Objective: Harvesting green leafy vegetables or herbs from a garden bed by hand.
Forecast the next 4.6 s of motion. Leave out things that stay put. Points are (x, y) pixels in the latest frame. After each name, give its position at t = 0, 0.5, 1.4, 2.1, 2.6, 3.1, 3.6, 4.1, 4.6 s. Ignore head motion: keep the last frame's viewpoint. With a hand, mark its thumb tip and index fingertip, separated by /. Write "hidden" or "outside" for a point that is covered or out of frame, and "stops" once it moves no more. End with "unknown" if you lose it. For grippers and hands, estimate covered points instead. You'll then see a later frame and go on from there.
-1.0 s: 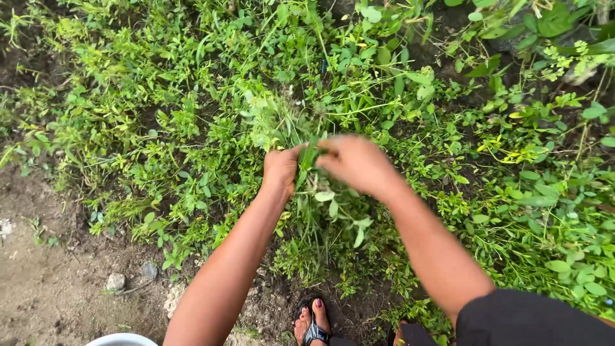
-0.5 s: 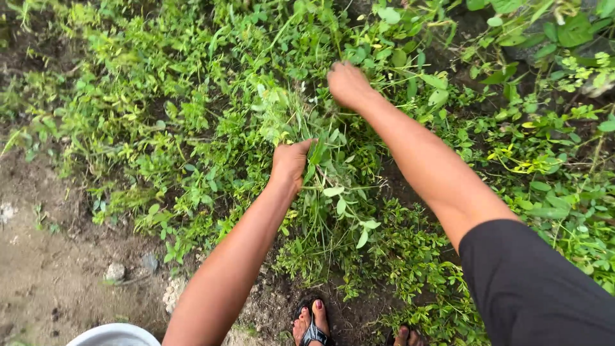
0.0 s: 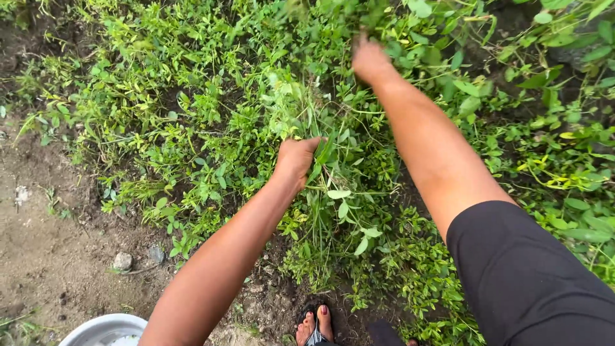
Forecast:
long-stemmed green sprig: hidden hidden hidden (421, 41) (415, 36) (409, 42) (436, 95) (401, 122) hidden
left hand: (323, 137)/(323, 143) (328, 137)/(326, 141) (321, 138)/(315, 137) (327, 141)/(321, 146) (329, 141)/(324, 146) (331, 144)/(324, 147) (334, 146)/(325, 139) (323, 144)/(332, 148) (330, 145)/(331, 144)
right hand: (359, 57)/(364, 39) (364, 71)/(366, 69) (368, 111)/(347, 107) (395, 69)/(396, 62) (393, 65)/(392, 57) (389, 72)/(390, 73) (384, 109)/(375, 115) (342, 141)/(339, 134) (346, 144)/(337, 115)

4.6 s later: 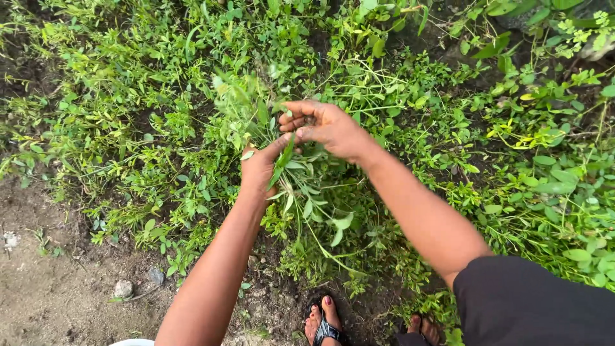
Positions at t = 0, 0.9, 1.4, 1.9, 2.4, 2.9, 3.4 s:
bunch of leafy greens: (274, 146) (261, 140) stops
small leafy green sprig: hidden hidden (282, 3) (285, 3) (285, 49) (276, 1) (279, 24)
left hand: (286, 136)/(289, 135) (267, 123)/(272, 125) (268, 120)/(272, 125) (266, 121)/(270, 125) (269, 126)/(272, 130) (265, 128)/(264, 129) (268, 126)/(264, 127)
right hand: (297, 132)/(283, 106) (300, 12)/outside (296, 23)/(289, 19) (313, 22)/(303, 16) (311, 55)/(302, 60) outside/(290, 3) (295, 18)/(296, 27)

